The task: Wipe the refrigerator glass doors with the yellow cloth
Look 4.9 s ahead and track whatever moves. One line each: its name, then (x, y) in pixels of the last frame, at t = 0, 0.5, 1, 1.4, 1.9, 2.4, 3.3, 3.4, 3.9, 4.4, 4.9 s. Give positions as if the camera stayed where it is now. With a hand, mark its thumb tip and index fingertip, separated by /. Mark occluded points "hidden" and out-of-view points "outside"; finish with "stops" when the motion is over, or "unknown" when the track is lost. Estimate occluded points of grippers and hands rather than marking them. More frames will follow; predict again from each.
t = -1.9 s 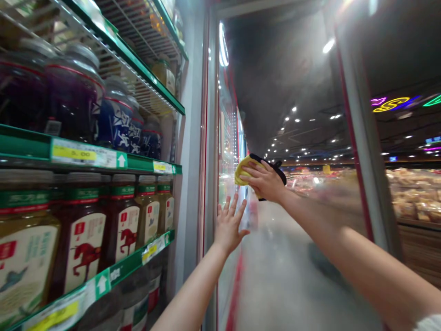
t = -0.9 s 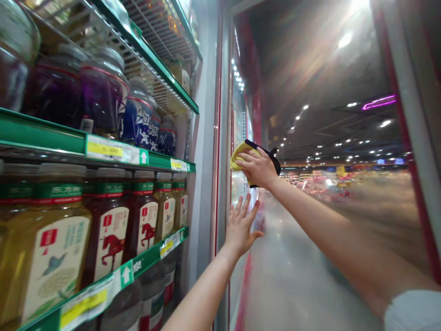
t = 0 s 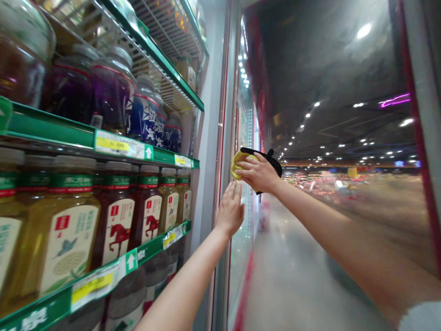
yellow cloth with black trim: (254, 168) (258, 170) (276, 155) (288, 157) (313, 149) (343, 149) (386, 154) (395, 146) outside (438, 140) outside
left hand: (239, 204)/(241, 184) (231, 182)/(231, 163) (240, 174)/(242, 156) (262, 167)/(259, 150) (283, 164)/(278, 146) (307, 161)/(300, 141) (349, 164)/(345, 140) (354, 163)/(348, 138) (372, 174)/(370, 148) (395, 179)/(396, 154) (395, 194)/(400, 166)
right hand: (239, 175)/(235, 173) (246, 175)/(238, 174) (266, 163)/(258, 157) (277, 164)/(265, 154) (299, 155)/(287, 143) (325, 154)/(316, 141) (370, 156)/(356, 143) (377, 150)/(360, 137) (424, 159)/(403, 147) (430, 141)/(417, 126) outside/(431, 152)

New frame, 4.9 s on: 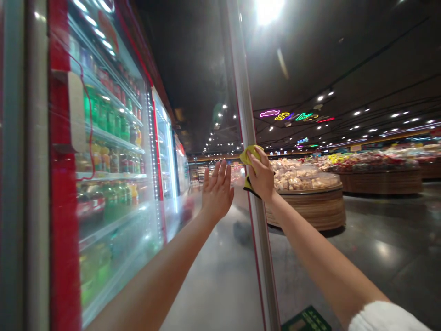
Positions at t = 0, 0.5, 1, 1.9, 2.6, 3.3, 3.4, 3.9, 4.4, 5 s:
yellow cloth with black trim: (254, 165) (250, 169) (240, 186) (206, 194) (195, 206) (188, 217) (190, 201) (164, 225) (138, 230) (119, 242)
left hand: (231, 188)/(232, 165) (220, 196)/(219, 172) (202, 202)/(200, 177) (178, 214)/(171, 189) (157, 226)/(151, 199) (130, 241)/(122, 212) (121, 244)/(110, 215) (107, 254)/(93, 225) (93, 261)/(71, 232) (82, 276)/(62, 247)
right hand: (251, 165)/(247, 153) (240, 172)/(234, 160) (236, 185)/(230, 170) (193, 193)/(185, 178) (180, 208)/(169, 198) (176, 220)/(166, 213) (179, 201)/(169, 193) (148, 232)/(131, 228) (119, 241)/(97, 235) (97, 256)/(72, 251)

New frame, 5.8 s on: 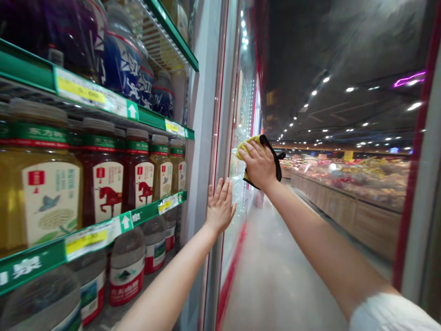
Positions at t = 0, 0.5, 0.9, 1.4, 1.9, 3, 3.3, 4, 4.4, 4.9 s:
yellow cloth with black trim: (258, 159) (253, 168) (248, 183) (248, 202) (246, 196) (261, 190) (259, 210) (273, 193) (310, 218) (328, 211)
left hand: (236, 203)/(232, 182) (232, 212)/(229, 190) (231, 218)/(227, 196) (232, 217)/(230, 197) (258, 199)/(246, 180) (277, 197)/(272, 176) (269, 218)/(274, 202) (285, 197)/(281, 178) (326, 237)/(338, 219) (347, 230)/(358, 209)
right hand: (246, 161)/(237, 152) (239, 173)/(233, 171) (236, 188)/(227, 183) (238, 202)/(230, 185) (289, 195)/(280, 188) (326, 212)/(315, 205) (335, 220)/(324, 213) (369, 220)/(355, 212) (384, 225)/(369, 218) (397, 236)/(381, 223)

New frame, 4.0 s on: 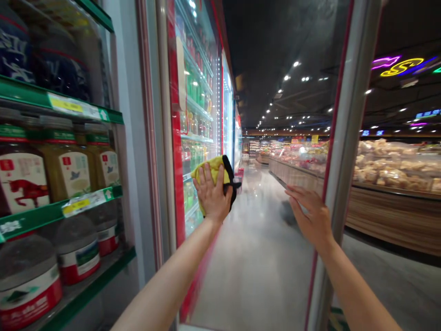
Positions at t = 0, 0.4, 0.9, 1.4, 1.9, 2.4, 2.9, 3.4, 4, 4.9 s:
yellow cloth with black trim: (214, 182) (251, 203) (267, 194) (278, 186) (298, 192) (311, 178) (304, 199) (303, 210) (333, 179) (329, 197)
left hand: (228, 185)/(221, 166) (265, 218)/(272, 201) (282, 210)/(289, 189) (296, 198)/(297, 175) (315, 207)/(322, 184) (330, 186)/(335, 162) (317, 212)/(328, 194) (314, 222)/(328, 209) (354, 195)/(361, 174) (347, 215)/(355, 189)
right hand: (292, 199)/(283, 193) (305, 202)/(296, 196) (316, 209)/(305, 200) (327, 215)/(313, 206) (346, 216)/(328, 202) (371, 198)/(359, 179) (373, 207)/(360, 189) (379, 211)/(363, 194) (397, 206)/(381, 188) (356, 212)/(349, 195)

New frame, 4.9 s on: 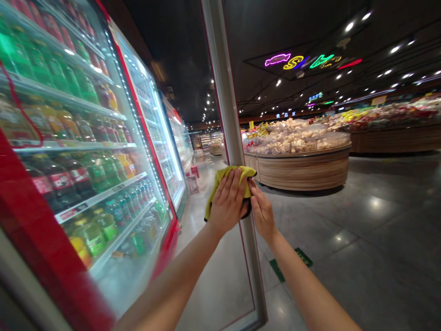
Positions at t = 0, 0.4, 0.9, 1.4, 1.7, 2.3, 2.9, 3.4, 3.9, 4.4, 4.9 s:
yellow cloth with black trim: (230, 190) (226, 169) (228, 182) (232, 204) (221, 217) (207, 212) (163, 211) (146, 218) (132, 235) (93, 251) (71, 271)
left hand: (248, 201)/(246, 177) (242, 176)/(245, 153) (244, 190)/(247, 169) (240, 211)/(247, 194) (234, 220)/(236, 200) (221, 220)/(225, 200) (183, 218)/(172, 196) (169, 222)/(159, 200) (155, 238)/(144, 216) (120, 254)/(105, 232) (97, 273)/(79, 249)
right hand: (252, 198)/(247, 182) (246, 170)/(242, 154) (248, 187)/(246, 170) (252, 217)/(249, 200) (247, 220)/(243, 202) (234, 226)/(233, 205) (220, 235)/(210, 212) (212, 237)/(202, 215) (198, 247)/(181, 228) (159, 265)/(136, 243) (150, 272)/(130, 251)

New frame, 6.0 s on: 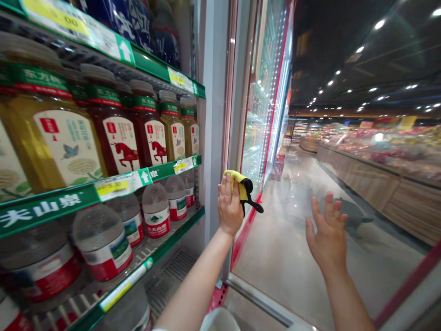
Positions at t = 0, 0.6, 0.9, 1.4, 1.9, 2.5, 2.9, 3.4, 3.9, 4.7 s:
yellow cloth with black trim: (238, 188) (237, 153) (236, 159) (238, 210) (249, 224) (251, 205) (258, 215) (276, 218) (289, 223) (341, 227)
left hand: (233, 197)/(237, 180) (243, 157)/(244, 139) (245, 163)/(244, 145) (246, 214)/(245, 197) (254, 230)/(258, 213) (257, 211)/(253, 192) (265, 221)/(269, 203) (283, 225)/(293, 212) (296, 230)/(312, 222) (354, 238)/(379, 232)
right hand: (307, 218)/(314, 197) (306, 217)/(314, 197) (306, 217)/(314, 197) (306, 219)/(314, 197) (307, 220)/(315, 199) (318, 222)/(319, 201) (336, 239)/(327, 218) (354, 250)/(344, 227) (376, 257)/(361, 235) (420, 275)/(406, 247)

